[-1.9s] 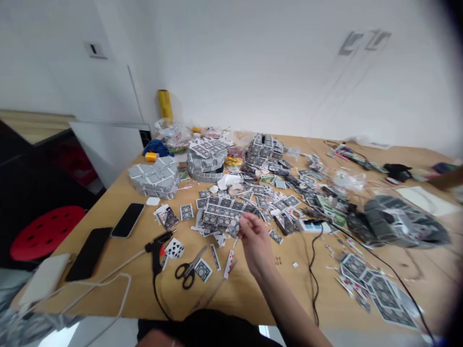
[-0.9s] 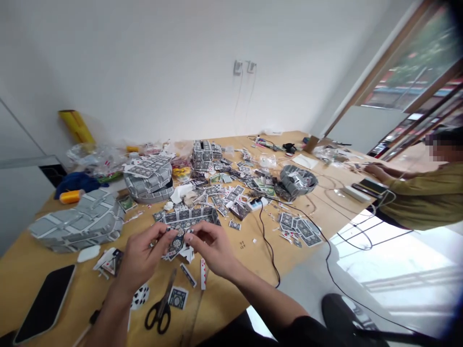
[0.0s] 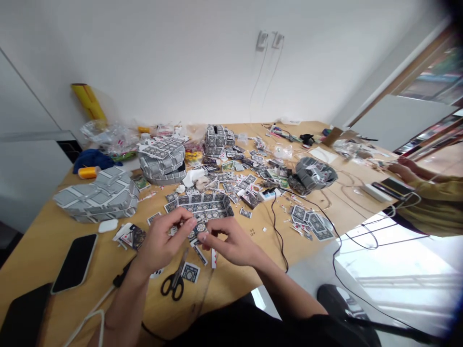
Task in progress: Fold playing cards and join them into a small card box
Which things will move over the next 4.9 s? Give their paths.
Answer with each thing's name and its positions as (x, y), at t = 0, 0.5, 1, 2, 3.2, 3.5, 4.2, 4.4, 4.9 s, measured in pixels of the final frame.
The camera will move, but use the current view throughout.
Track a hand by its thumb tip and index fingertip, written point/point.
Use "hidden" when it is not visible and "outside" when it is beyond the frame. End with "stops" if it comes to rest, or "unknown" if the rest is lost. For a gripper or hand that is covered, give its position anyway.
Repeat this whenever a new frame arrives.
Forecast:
folded playing card piece with black patterned back: (198, 231) (206, 231) (211, 223) (216, 229) (210, 233) (212, 233) (212, 233) (215, 239) (227, 237)
left hand: (194, 219)/(192, 230) (205, 226)/(202, 232) (209, 228)/(201, 238) (210, 230)/(200, 239) (206, 225)/(195, 238) (207, 226)/(195, 240) (207, 227)/(189, 241) (217, 230)/(201, 244) (223, 228)/(207, 243)
right hand: (196, 238)/(208, 249) (203, 239)/(211, 253) (216, 223)/(215, 243) (221, 225)/(223, 223) (212, 235)/(219, 234) (215, 235)/(221, 234) (212, 239)/(219, 238) (215, 242)/(218, 242) (229, 239)/(237, 243)

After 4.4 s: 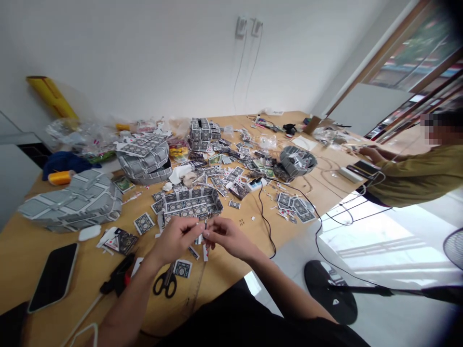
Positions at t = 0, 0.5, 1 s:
folded playing card piece with black patterned back: (202, 233) (214, 230) (213, 228)
right hand: (201, 236)/(206, 236) (215, 232)/(224, 234) (213, 225)/(222, 234)

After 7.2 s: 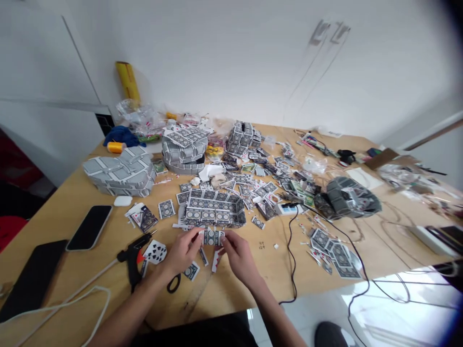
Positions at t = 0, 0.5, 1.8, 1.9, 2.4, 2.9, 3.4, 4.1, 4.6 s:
folded playing card piece with black patterned back: (213, 238) (215, 236) (227, 228) (229, 228) (226, 234) (221, 240) (220, 242) (217, 244) (216, 238)
folded playing card piece with black pips: hidden hidden (210, 239) (210, 240) (205, 233) (200, 231) (203, 234) (200, 233) (199, 233)
left hand: (202, 235)/(207, 234) (205, 234)/(206, 232) (208, 239)/(204, 243) (206, 238)/(201, 242) (203, 232)/(197, 233) (199, 227)/(192, 227) (203, 233)/(196, 232) (206, 239)/(202, 237) (204, 238)/(202, 235)
right hand: (220, 235)/(215, 239) (220, 235)/(218, 234) (233, 229)/(231, 227) (237, 227)/(233, 227) (222, 236)/(232, 231) (213, 242)/(219, 234) (213, 244)/(215, 235) (207, 246)/(211, 240) (208, 240)/(209, 237)

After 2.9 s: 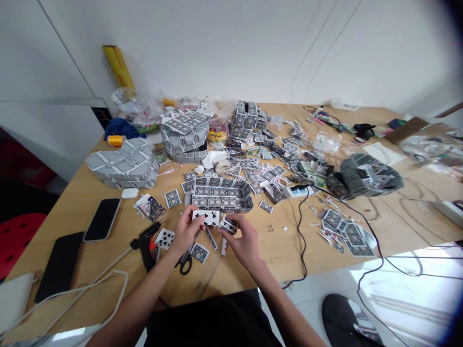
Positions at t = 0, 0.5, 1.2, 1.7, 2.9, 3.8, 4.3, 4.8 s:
folded playing card piece with black patterned back: (229, 226) (228, 228) (225, 230) (223, 224) (223, 220) (218, 224) stops
folded playing card piece with black pips: (206, 218) (210, 221) (207, 220) (206, 220) (216, 220) (210, 210) (213, 215) (210, 220)
left hand: (205, 215)/(198, 215) (209, 220)/(203, 220) (214, 225)/(209, 224) (211, 225)/(209, 222) (216, 228)/(218, 231) (214, 221)/(211, 224) (215, 225)/(213, 233) (216, 228)/(216, 231)
right hand: (220, 228)/(226, 221) (220, 230)/(222, 221) (214, 232)/(218, 226) (215, 226)/(216, 223) (220, 223)/(221, 223) (215, 227)/(214, 224) (217, 222)/(224, 219) (218, 231)/(212, 215)

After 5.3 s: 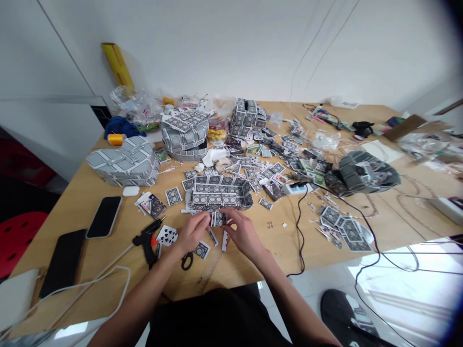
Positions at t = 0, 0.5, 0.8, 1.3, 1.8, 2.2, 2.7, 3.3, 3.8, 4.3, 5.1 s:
folded playing card piece with black patterned back: (220, 219) (223, 220) (222, 222) (222, 223) (221, 220) (232, 213) (221, 219) (221, 222) stops
left hand: (211, 218)/(210, 229) (217, 221)/(213, 228) (218, 222)/(211, 228) (218, 221)/(213, 229) (220, 227)/(218, 211) (210, 215)/(208, 206) (213, 222)/(216, 208) (214, 223)/(217, 211) stops
right hand: (226, 226)/(217, 213) (230, 226)/(217, 213) (222, 227)/(213, 214) (224, 227)/(214, 215) (217, 229)/(216, 214) (226, 216)/(227, 209) (217, 228)/(218, 212) (216, 230)/(215, 215) stops

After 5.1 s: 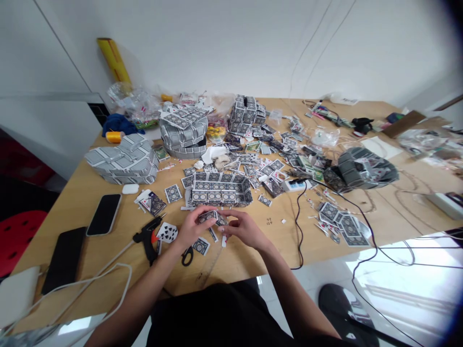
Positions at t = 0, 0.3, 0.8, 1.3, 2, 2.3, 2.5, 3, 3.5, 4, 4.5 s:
folded playing card piece with black patterned back: (221, 221) (222, 220) (222, 217) (220, 213) (220, 219) (221, 218) (218, 218) (214, 213) (216, 214) stops
folded playing card piece with black pips: (208, 217) (209, 218) (213, 217) (211, 215) (218, 220) (219, 219) (216, 220) (212, 214) (214, 215) stops
left hand: (215, 219)/(217, 210) (217, 221)/(220, 210) (209, 213)/(220, 213) (216, 216)/(216, 212) (214, 222)/(215, 218) (215, 225)/(218, 217) (217, 229)/(219, 222) (211, 218)/(216, 221) (212, 215)/(209, 225) (215, 217)/(212, 225) (216, 218)/(213, 225)
right hand: (217, 229)/(215, 214) (217, 229)/(217, 213) (221, 216)/(220, 224) (221, 214)/(221, 225) (221, 218)/(222, 216) (223, 217)/(223, 214) (220, 218)/(216, 210) (222, 216)/(213, 205) (217, 223)/(215, 206) stops

